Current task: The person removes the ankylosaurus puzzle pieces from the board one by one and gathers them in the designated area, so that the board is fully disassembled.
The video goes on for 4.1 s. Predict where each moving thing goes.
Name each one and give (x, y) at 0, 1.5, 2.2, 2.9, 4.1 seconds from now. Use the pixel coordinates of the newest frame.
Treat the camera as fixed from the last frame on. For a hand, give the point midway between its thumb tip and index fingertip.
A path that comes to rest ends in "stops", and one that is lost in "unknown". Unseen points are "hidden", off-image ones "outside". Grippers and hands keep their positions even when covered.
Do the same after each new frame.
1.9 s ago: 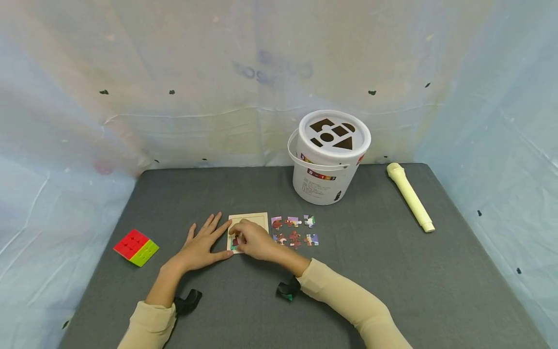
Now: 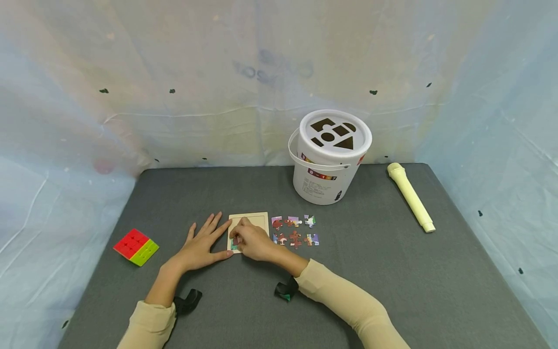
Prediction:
green and pink corner puzzle piece: (235, 244) (239, 244) (239, 248) (273, 261) (280, 264)
right hand: (230, 243) (233, 241) (233, 245) (266, 260) (273, 266)

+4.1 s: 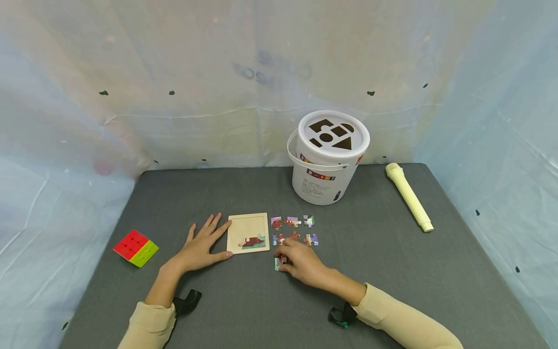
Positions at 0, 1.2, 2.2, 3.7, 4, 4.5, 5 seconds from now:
brown and green edge puzzle piece: (248, 242) (248, 242) (248, 243) (248, 243) (262, 244) (296, 257) (297, 262)
right hand: (272, 266) (238, 244) (240, 247) (241, 242) (259, 241) (291, 256) (292, 264)

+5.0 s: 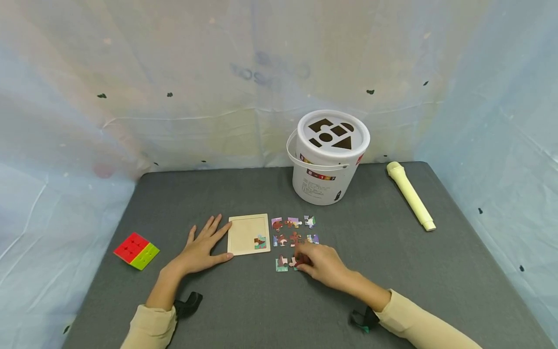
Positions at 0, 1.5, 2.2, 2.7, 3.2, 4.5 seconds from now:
right hand: (292, 265) (282, 247) (255, 241) (253, 244) (253, 248) unknown

